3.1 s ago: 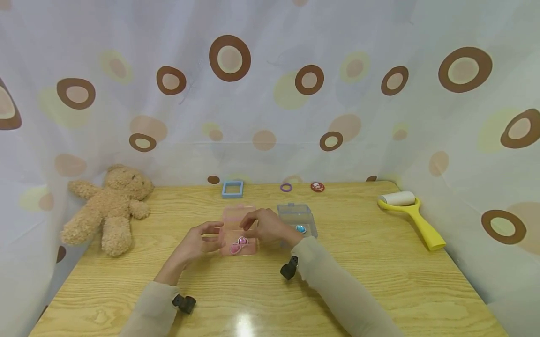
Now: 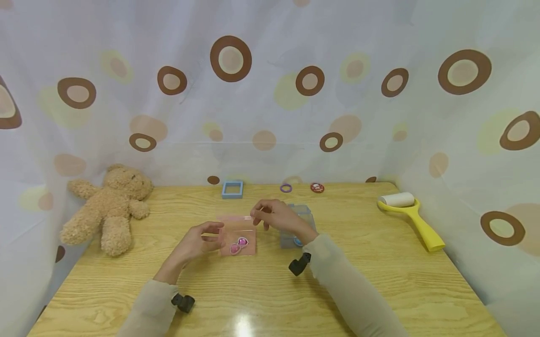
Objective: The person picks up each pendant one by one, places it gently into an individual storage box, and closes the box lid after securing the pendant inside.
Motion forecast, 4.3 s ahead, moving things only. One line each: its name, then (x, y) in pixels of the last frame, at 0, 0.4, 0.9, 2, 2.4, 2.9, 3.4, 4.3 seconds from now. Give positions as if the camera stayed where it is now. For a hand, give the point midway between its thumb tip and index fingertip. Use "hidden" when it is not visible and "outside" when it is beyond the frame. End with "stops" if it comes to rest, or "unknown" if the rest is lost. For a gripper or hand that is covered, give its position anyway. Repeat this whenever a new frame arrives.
left hand: (231, 230) (230, 228) (228, 226) (227, 217) (243, 213) (270, 216) (287, 225) (291, 227)
right hand: (258, 213) (256, 224) (255, 228) (274, 212) (292, 204) (308, 201) (312, 205) (314, 200)

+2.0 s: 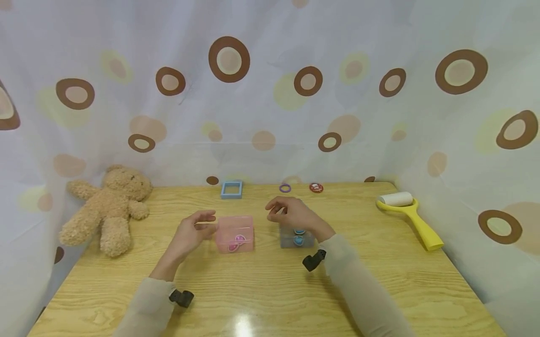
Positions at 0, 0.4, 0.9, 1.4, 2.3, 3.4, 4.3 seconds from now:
left hand: (226, 217) (242, 213) (268, 216) (286, 224) stops
right hand: (273, 212) (291, 204) (307, 201) (311, 205) (313, 200) (319, 200) (316, 220)

